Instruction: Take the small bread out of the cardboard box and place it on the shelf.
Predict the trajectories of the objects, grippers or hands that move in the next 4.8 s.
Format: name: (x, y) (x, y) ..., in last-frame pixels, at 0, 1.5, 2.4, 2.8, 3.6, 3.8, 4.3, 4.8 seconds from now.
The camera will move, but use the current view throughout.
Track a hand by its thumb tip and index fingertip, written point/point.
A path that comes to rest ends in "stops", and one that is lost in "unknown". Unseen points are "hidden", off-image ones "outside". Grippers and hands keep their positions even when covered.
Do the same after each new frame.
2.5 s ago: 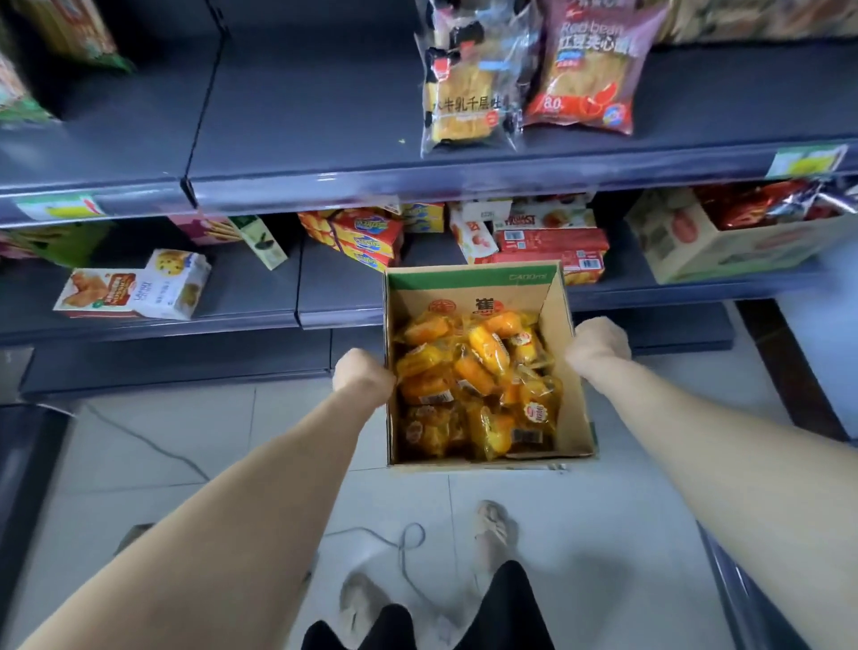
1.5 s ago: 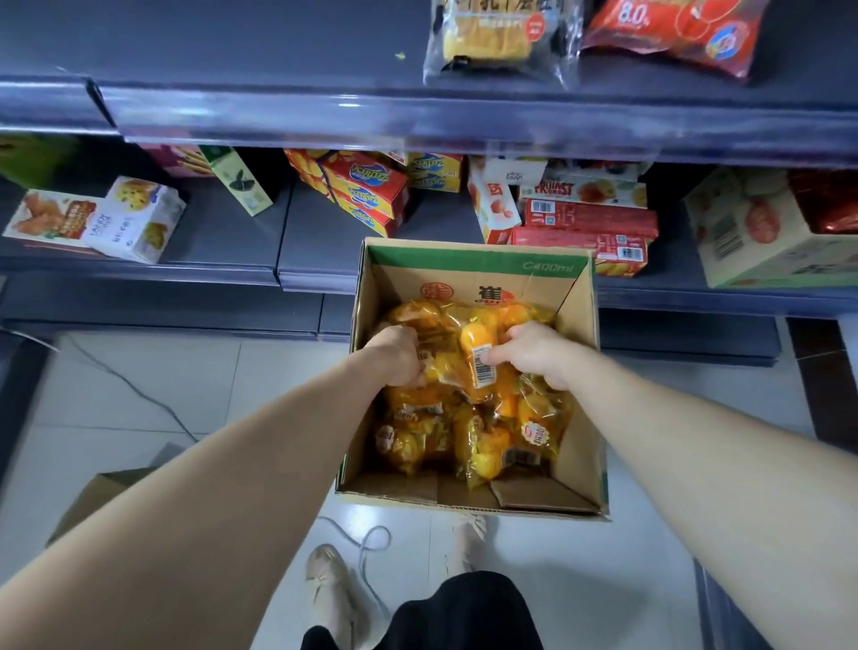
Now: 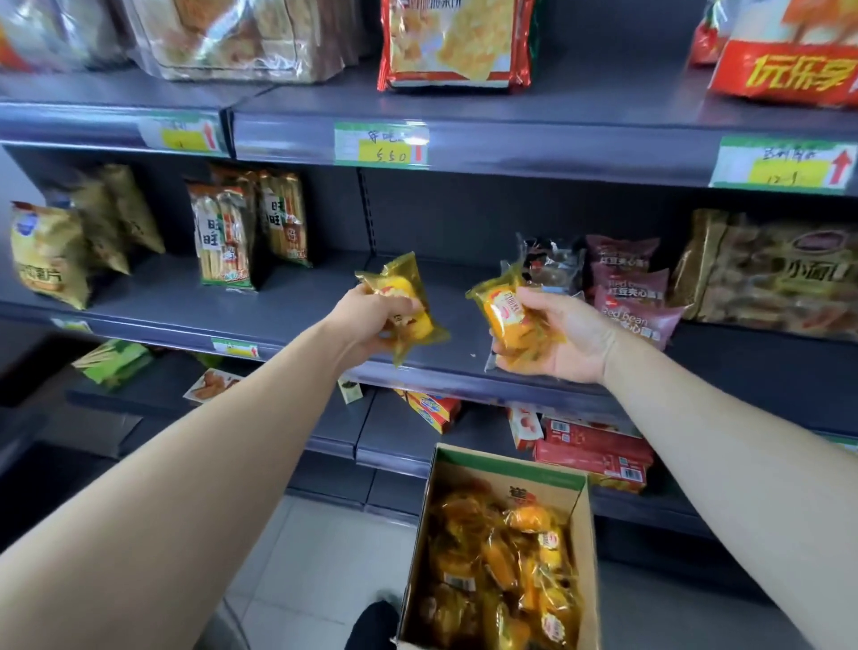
small bread in yellow wrapper: (404, 307) (391, 249) (385, 241) (386, 241) (379, 250) (379, 249) (390, 250) (390, 250)
small bread in yellow wrapper: (511, 316) (451, 257) (434, 264) stops
left hand: (419, 310)/(407, 296) (385, 249)/(381, 246) (395, 265)/(394, 260) (417, 278)/(421, 270) (411, 248)/(406, 242) (405, 254)/(400, 246) (426, 319)/(437, 316) (483, 525)/(487, 527)
right hand: (511, 304)/(495, 313) (442, 257)/(451, 246) (421, 270)/(434, 260) (423, 274)/(431, 268) (444, 270)/(451, 266) (450, 273)/(452, 271) (467, 359)/(457, 354) (522, 513)/(520, 510)

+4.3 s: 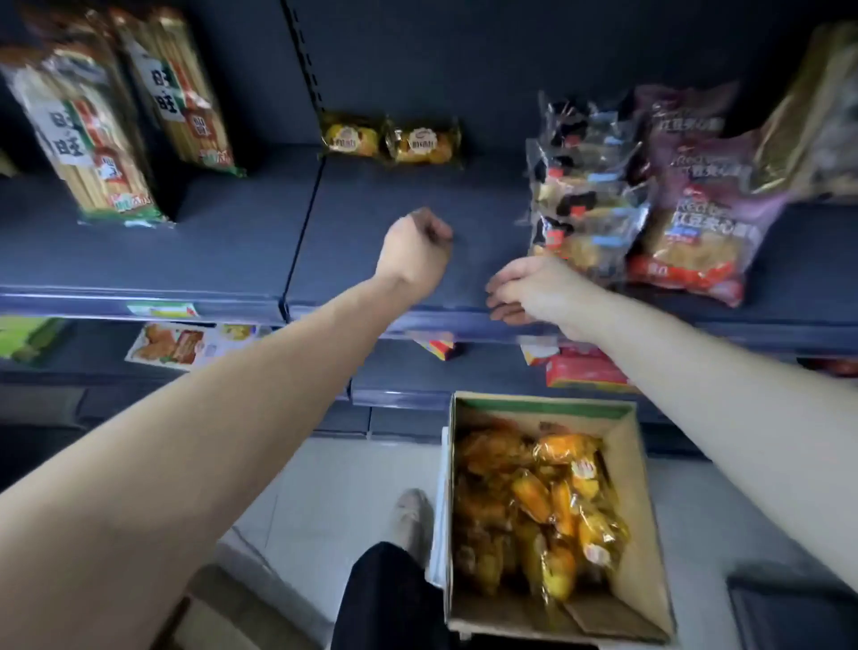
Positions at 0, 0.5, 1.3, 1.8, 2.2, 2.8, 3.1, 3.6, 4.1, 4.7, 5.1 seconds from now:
small bread in yellow wrapper: (566, 448) (553, 458) (571, 453) (591, 327) (479, 176) (350, 154) stops
small bread in yellow wrapper: (531, 496) (531, 496) (541, 482) (508, 359) (397, 232) (287, 186) (287, 182) (340, 180) (316, 171) (350, 178) (354, 193)
left hand: (433, 246)/(451, 242) (527, 485)/(532, 487) (550, 453)/(528, 453) (491, 355)/(501, 328) (361, 243)/(371, 212) (246, 210)/(252, 175) (261, 194)/(242, 171) (307, 194)/(304, 161) (316, 133)/(305, 140) (351, 147)/(358, 148) (315, 192)/(312, 190)
right hand: (500, 300)/(489, 298) (571, 467)/(564, 458) (602, 443)/(602, 439) (657, 315)/(639, 321) (538, 148)/(527, 157) (383, 142)/(386, 143) (385, 123)/(391, 126) (401, 136)/(393, 127) (389, 121)/(377, 128) (376, 162)/(390, 150) (364, 204)/(390, 168)

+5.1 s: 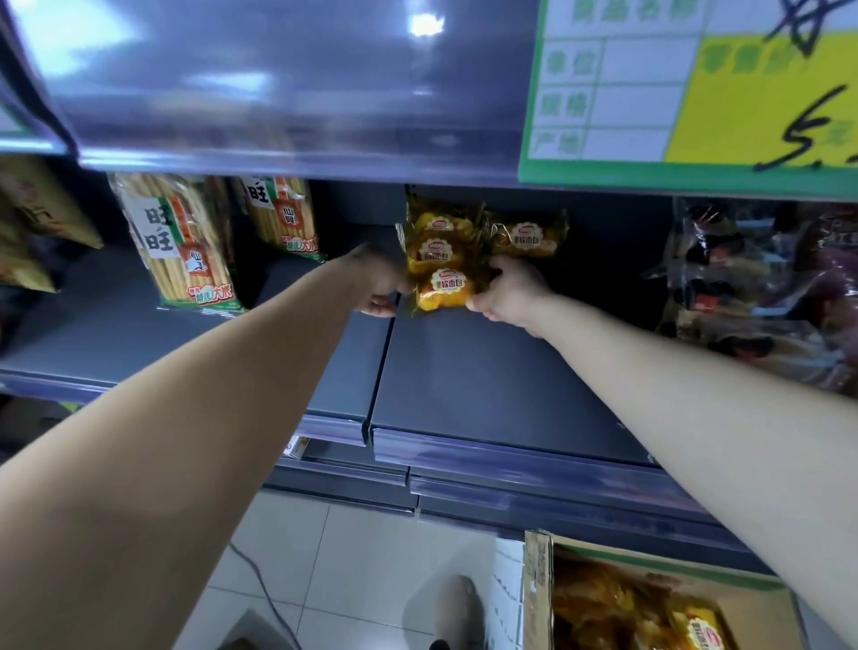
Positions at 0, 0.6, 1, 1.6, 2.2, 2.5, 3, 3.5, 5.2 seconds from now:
small bread in yellow wrapper: (444, 285) (429, 274) stops
small bread in yellow wrapper: hidden hidden outside (621, 629) (623, 636) (680, 619) (625, 471) (476, 322) (420, 301)
small bread in yellow wrapper: hidden hidden outside outside outside outside (792, 419) (556, 254) (526, 259)
left hand: (407, 294)/(404, 290) (391, 266)/(387, 257) (579, 446)/(602, 458) (598, 644)/(577, 573) (628, 629)/(594, 570) (700, 613)/(658, 572) (610, 402)/(633, 450) (478, 350)/(459, 313) (435, 308)/(411, 313)
right hand: (459, 306)/(485, 261) (490, 297)/(491, 269) (621, 477)/(610, 498) outside outside/(690, 631) outside/(762, 613) (805, 478)/(794, 394) (582, 268)/(584, 230) (546, 287)/(529, 276)

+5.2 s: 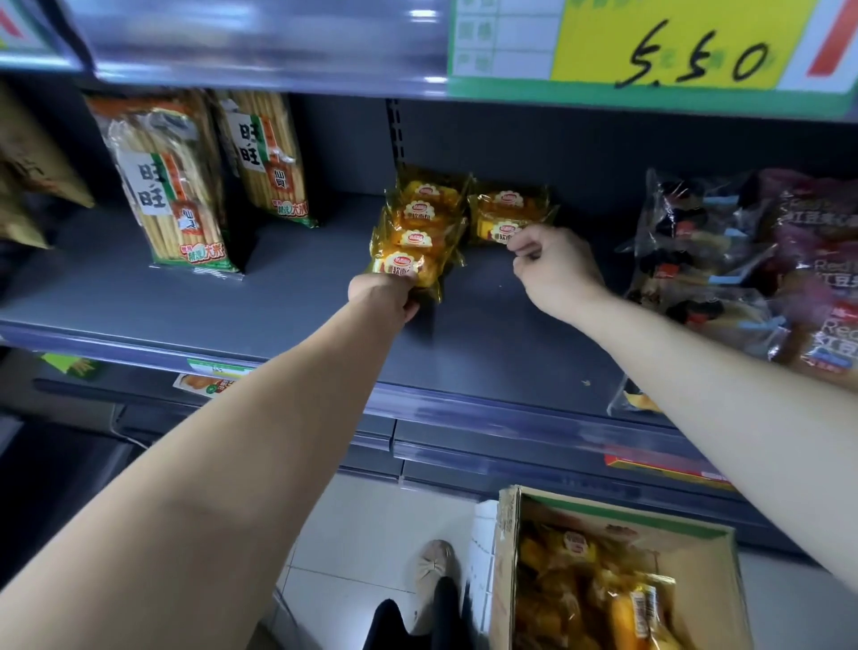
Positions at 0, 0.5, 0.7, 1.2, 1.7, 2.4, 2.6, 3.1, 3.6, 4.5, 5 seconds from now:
small bread in yellow wrapper: hidden outside outside outside outside (745, 592) (756, 510) (615, 315) (530, 262) (507, 253) (507, 253)
small bread in yellow wrapper: hidden hidden hidden outside (576, 613) (643, 546) (644, 473) (474, 316) (401, 285) (476, 277) (524, 281)
left hand: (419, 272)/(396, 277) (498, 346)/(484, 350) (588, 493)/(588, 494) outside (591, 632)/(566, 604) (627, 594)/(607, 548) (624, 527)/(616, 493) (473, 362)/(443, 313) (395, 322)/(385, 298) (450, 309)/(450, 270) (495, 279)/(516, 249)
right hand: (522, 252)/(507, 242) (560, 335)/(550, 322) (621, 462)/(610, 449) outside outside/(659, 625) (785, 590)/(748, 549) (804, 499)/(770, 448) (664, 301)/(651, 268) (568, 256)/(557, 235) (578, 233)/(563, 203) (636, 242)/(609, 228)

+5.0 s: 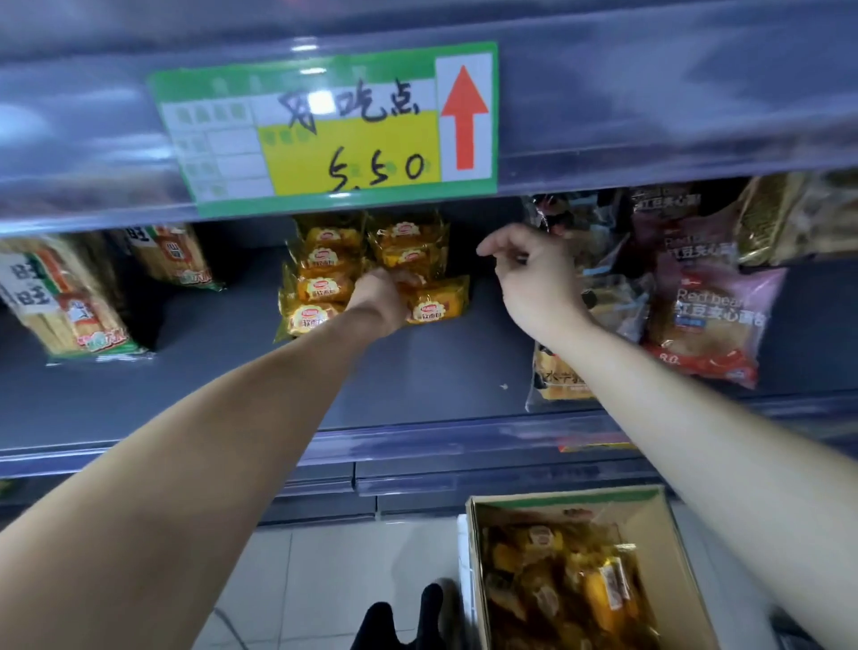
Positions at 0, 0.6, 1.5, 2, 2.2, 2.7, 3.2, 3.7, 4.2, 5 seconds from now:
small bread in yellow wrapper: hidden hidden (543, 598) (557, 575) (552, 520) (410, 390) (301, 388) (316, 340) (325, 342) (319, 347)
small bread in yellow wrapper: hidden hidden outside (640, 608) (658, 562) (540, 418) (443, 339) (407, 328) (325, 384) (332, 388)
left hand: (404, 308)/(418, 276) (461, 379)/(476, 361) (549, 585)/(496, 557) (535, 552)/(548, 550) (528, 528)/(542, 531) (373, 423)/(378, 412) (261, 419)/(262, 392) (267, 340)/(266, 342) (266, 357)/(254, 345) (374, 394)/(389, 384)
right hand: (506, 256)/(478, 250) (577, 406)/(552, 418) outside (620, 564)/(612, 559) (654, 515)/(658, 522) (564, 385)/(577, 397) (472, 319)/(474, 307) (440, 319)/(444, 302) (354, 372)/(350, 358) (480, 421)/(462, 422)

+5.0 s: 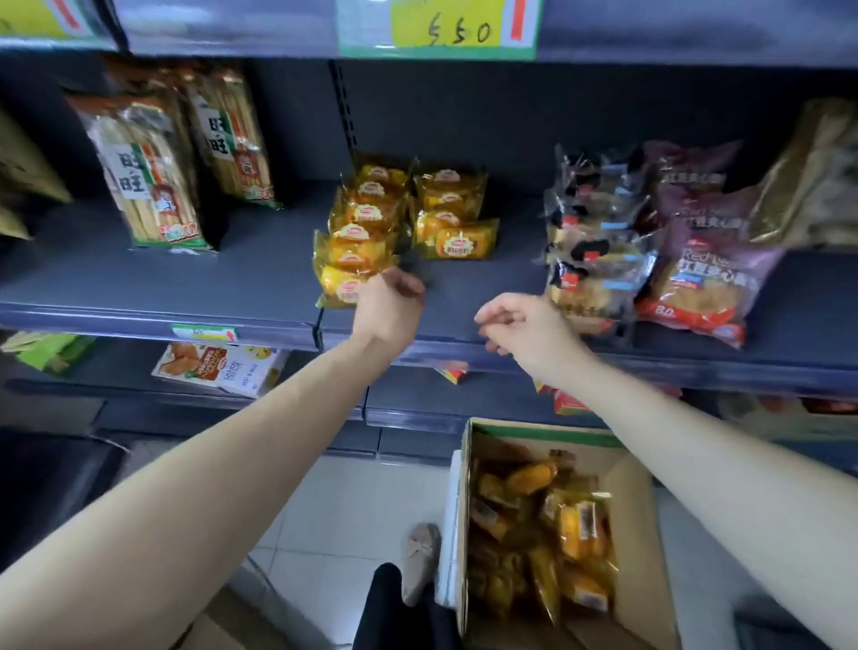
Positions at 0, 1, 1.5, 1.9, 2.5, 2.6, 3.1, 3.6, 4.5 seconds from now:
small bread in yellow wrapper: (531, 477) (539, 489) (560, 476) (547, 353) (396, 273) (374, 274) (337, 289) (342, 280) (338, 293)
small bread in yellow wrapper: (575, 529) (577, 541) (615, 525) (673, 426) (585, 297) (568, 280) (453, 275) (429, 270) (428, 251)
left hand: (407, 293)/(421, 288) (526, 466)/(511, 475) (542, 467)/(548, 452) (540, 352)/(533, 338) (387, 272)/(380, 255) (360, 269)/(350, 254) (326, 284)/(321, 267) (330, 270)/(328, 255) (328, 285)/(328, 265)
right hand: (492, 328)/(478, 324) (561, 523)/(573, 497) (618, 486)/(609, 483) (670, 390)/(672, 385) (605, 278)/(610, 271) (581, 253)/(579, 252) (436, 241)/(439, 256) (419, 285)/(439, 270) (453, 247)/(445, 225)

